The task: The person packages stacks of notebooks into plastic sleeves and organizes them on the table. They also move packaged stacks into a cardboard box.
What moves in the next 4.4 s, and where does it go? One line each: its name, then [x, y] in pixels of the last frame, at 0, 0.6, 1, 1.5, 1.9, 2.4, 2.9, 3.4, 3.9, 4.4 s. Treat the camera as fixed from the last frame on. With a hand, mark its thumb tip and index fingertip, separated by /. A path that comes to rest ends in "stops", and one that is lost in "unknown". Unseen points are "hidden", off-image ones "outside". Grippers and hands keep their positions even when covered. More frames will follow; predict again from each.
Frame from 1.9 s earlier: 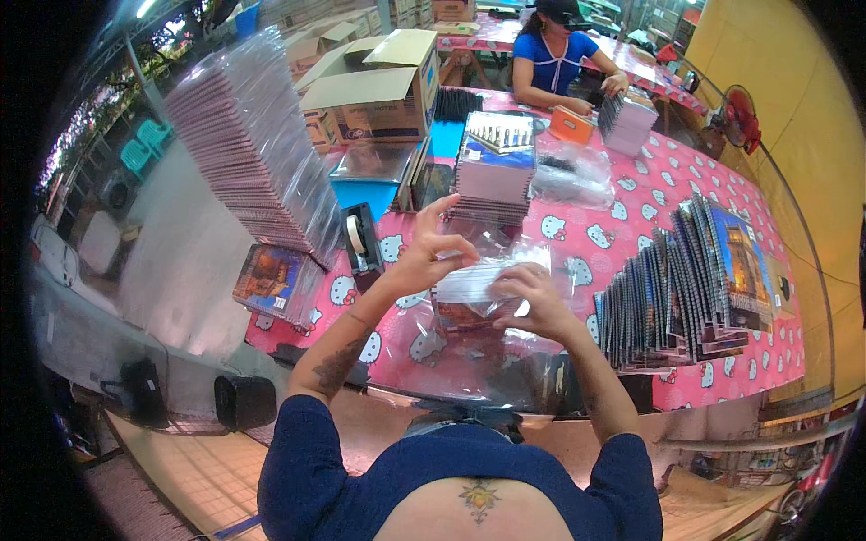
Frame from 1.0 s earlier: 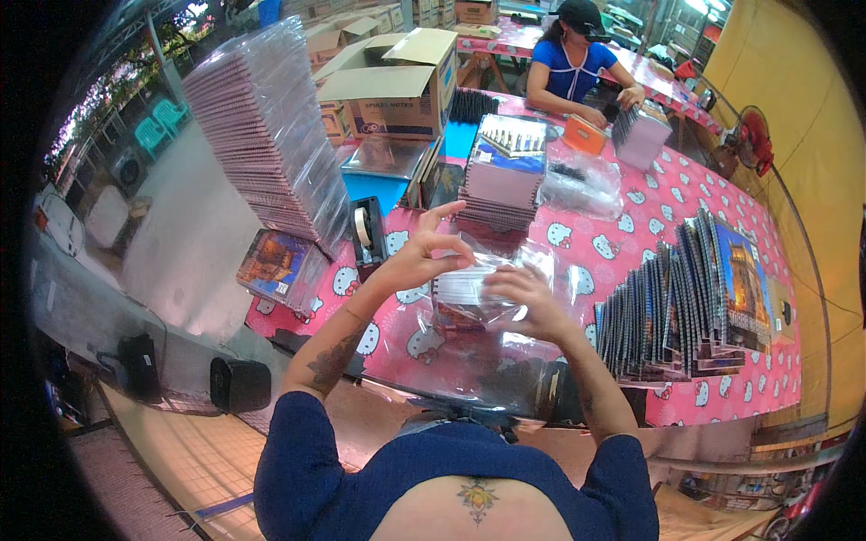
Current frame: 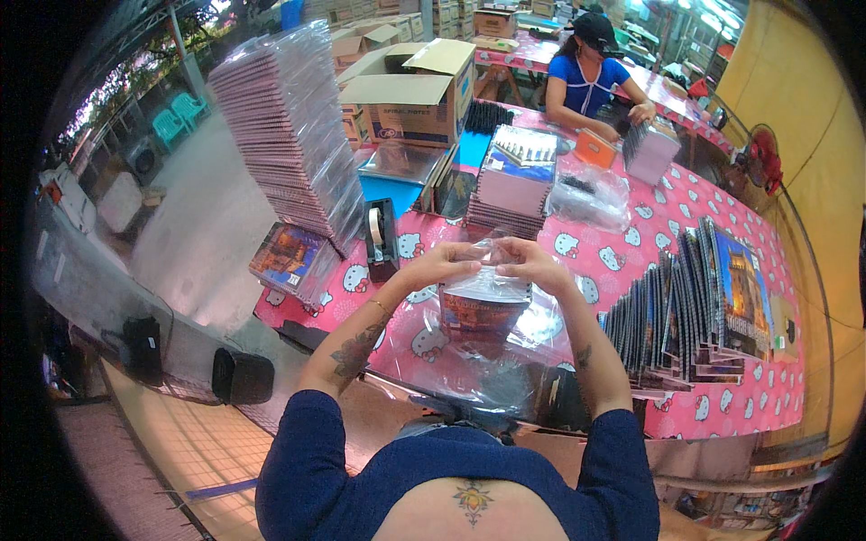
plastic-wrapped notebook bundle: [483, 303] [482, 305] [484, 298] [479, 297] [485, 295] [484, 296] [485, 296] [264, 253] [276, 248] [276, 248]
left hand: [479, 270]/[486, 253] [465, 300]/[475, 285] [480, 276]/[481, 265] [376, 255]/[376, 256] [371, 274]/[362, 275] [485, 276]/[487, 266] [459, 329]/[447, 281] [248, 261]/[249, 270] [241, 257]/[220, 283] [675, 295]/[734, 276]
right hand: [498, 273]/[494, 242] [499, 308]/[502, 293] [498, 284]/[504, 264] [500, 277]/[501, 265] [505, 275]/[506, 264] [502, 278]/[504, 265] [498, 322]/[521, 277] [505, 307]/[504, 291] [555, 382]/[555, 363] [728, 356]/[752, 333]

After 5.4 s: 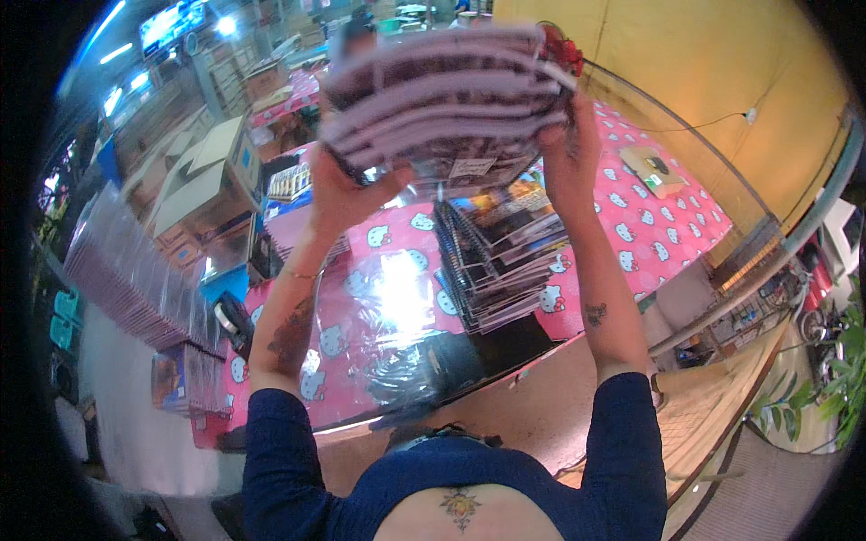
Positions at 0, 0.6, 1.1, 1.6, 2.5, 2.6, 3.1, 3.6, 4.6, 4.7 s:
stack of blue-covered spiral notebooks: [447, 108] [349, 343] [349, 344] [355, 342] [360, 321] stops
clear plastic wrapping sheet: [386, 318] [386, 318] [386, 318] [386, 318] [386, 318] [386, 318] [373, 335] [370, 336] [363, 327] [363, 328]
left hand: [405, 181]/[376, 124] [344, 377]/[321, 331] [352, 369]/[331, 327] [367, 368]/[350, 310] [349, 321]/[347, 335] [351, 319]/[339, 336] [324, 322]/[326, 334] [327, 353]/[326, 357] [306, 325]/[309, 326] [308, 325]/[311, 326]
right hand: [504, 134]/[551, 74] [373, 373]/[385, 321] [371, 363]/[386, 315] [371, 363]/[381, 320] [420, 365]/[428, 317] [423, 344]/[430, 313] [412, 321]/[410, 330] [416, 342]/[422, 344] [402, 337]/[402, 318] [388, 354]/[385, 331]

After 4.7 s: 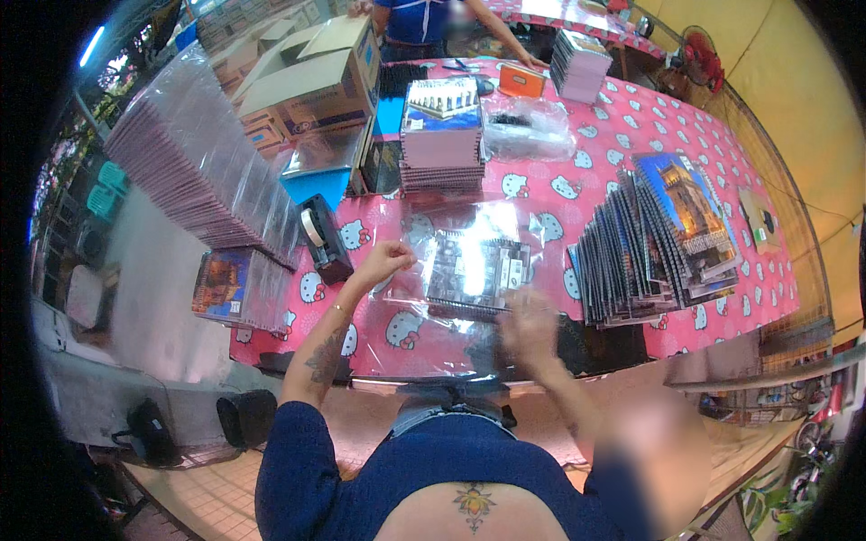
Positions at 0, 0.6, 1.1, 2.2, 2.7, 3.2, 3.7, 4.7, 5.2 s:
stack of blue-covered spiral notebooks: [478, 275] [478, 275] [478, 275] [479, 276] [481, 272] [471, 275] [478, 276] [475, 276] [455, 266]
clear plastic wrapping sheet: [472, 279] [487, 244] [481, 250] [486, 276] [474, 287] [460, 295] [482, 291] [482, 288] [446, 284]
left hand: [412, 259]/[413, 260] [488, 214]/[490, 210] [483, 206]/[490, 203] [479, 288]/[485, 278] [488, 303]/[485, 275] [322, 249]/[324, 250] [354, 276]/[354, 279] [497, 320]/[496, 305] [400, 267]/[399, 247]
right hand: [503, 321]/[509, 297] [453, 331]/[462, 300] [456, 330]/[464, 299] [470, 322]/[476, 294] [495, 314]/[498, 286] [494, 313]/[498, 285] [493, 315]/[497, 289] [483, 241]/[499, 240] [517, 213]/[504, 220]

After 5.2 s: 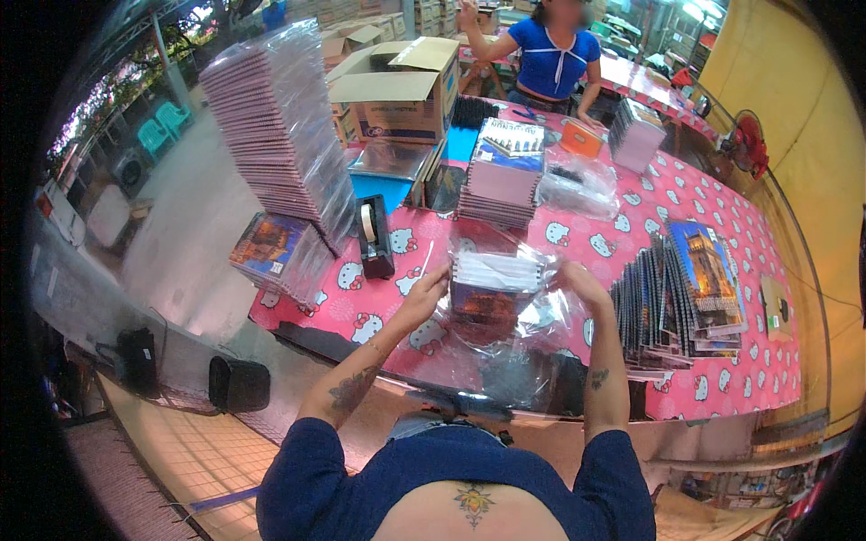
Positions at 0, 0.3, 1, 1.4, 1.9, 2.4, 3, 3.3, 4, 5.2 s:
stack of blue-covered spiral notebooks: [494, 288] [488, 288] [469, 269] [485, 280] [492, 283] [497, 284] [494, 283] [501, 283] [495, 287] [493, 286]
clear plastic wrapping sheet: [497, 285] [489, 284] [472, 266] [484, 273] [496, 276] [500, 274] [498, 273] [503, 270] [495, 283] [493, 283]
left hand: [442, 278]/[445, 260] [379, 244]/[378, 247] [442, 241]/[447, 229] [466, 241]/[475, 236] [484, 250]/[495, 242] [487, 255]/[496, 249] [510, 257]/[512, 207] [496, 220]/[500, 202] [482, 281]/[490, 262] [377, 248]/[378, 249]
right hand: [560, 253]/[546, 259] [518, 288]/[521, 271] [458, 269]/[468, 239] [531, 283]/[553, 249] [506, 311]/[507, 270] [510, 291]/[531, 226] [517, 276]/[510, 261] [519, 226]/[514, 215] [516, 285]/[517, 277] [518, 259]/[519, 252]

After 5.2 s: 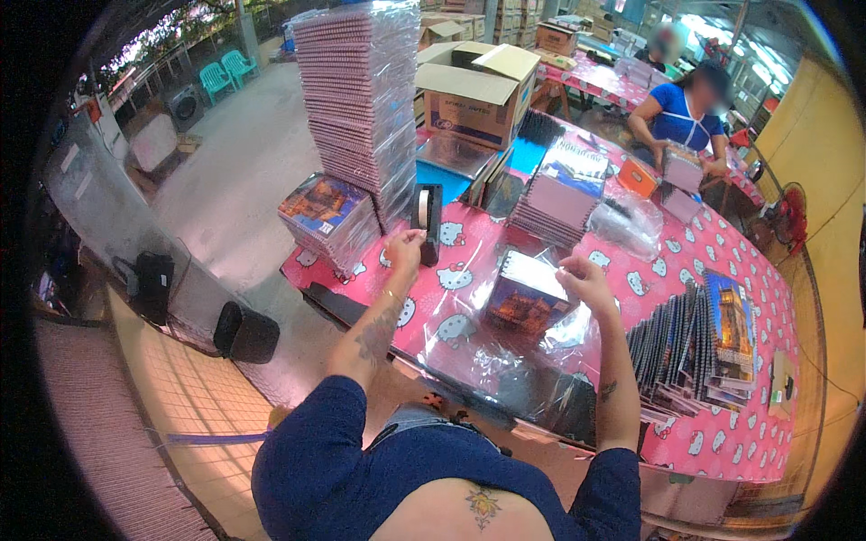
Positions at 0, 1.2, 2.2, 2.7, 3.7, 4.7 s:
stack of blue-covered spiral notebooks: [529, 293] [541, 280] [532, 307] [528, 304] [528, 308] [528, 312]
clear plastic wrapping sheet: [529, 291] [542, 280] [534, 298] [528, 298] [533, 302] [529, 308]
left hand: [417, 236]/[418, 237] [543, 293]/[554, 250] [425, 228]/[419, 225] [408, 249]/[404, 247] [544, 298]/[564, 269] [509, 313]/[531, 292]
right hand: [555, 274]/[556, 268] [558, 289]/[575, 268] [569, 290]/[573, 272] [510, 284]/[522, 269] [531, 338]/[530, 306] [537, 332]/[545, 299]

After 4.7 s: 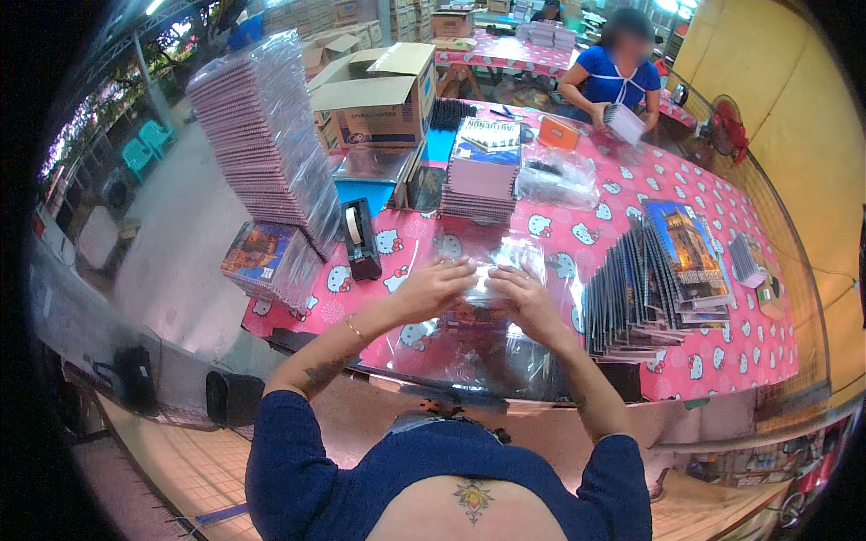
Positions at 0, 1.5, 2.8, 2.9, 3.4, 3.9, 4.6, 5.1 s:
stack of blue-covered spiral notebooks: [479, 295] [475, 293] [279, 260] [248, 250] [262, 234] [262, 234] hidden hidden
clear plastic wrapping sheet: [479, 291] [474, 291] [279, 260] [248, 250] [262, 234] [262, 234] hidden hidden
left hand: [462, 301]/[477, 275] [356, 269]/[356, 276] [266, 270]/[242, 268] [226, 257]/[216, 268] [247, 223]/[234, 224] [645, 287]/[685, 266] [624, 270]/[663, 249] [615, 287]/[651, 273]
right hand: [494, 311]/[492, 277] [500, 268]/[500, 258] [463, 342]/[479, 310] [457, 338]/[472, 304] [478, 316]/[495, 283] [708, 269]/[709, 282] [693, 263]/[694, 269] [712, 266]/[697, 252]

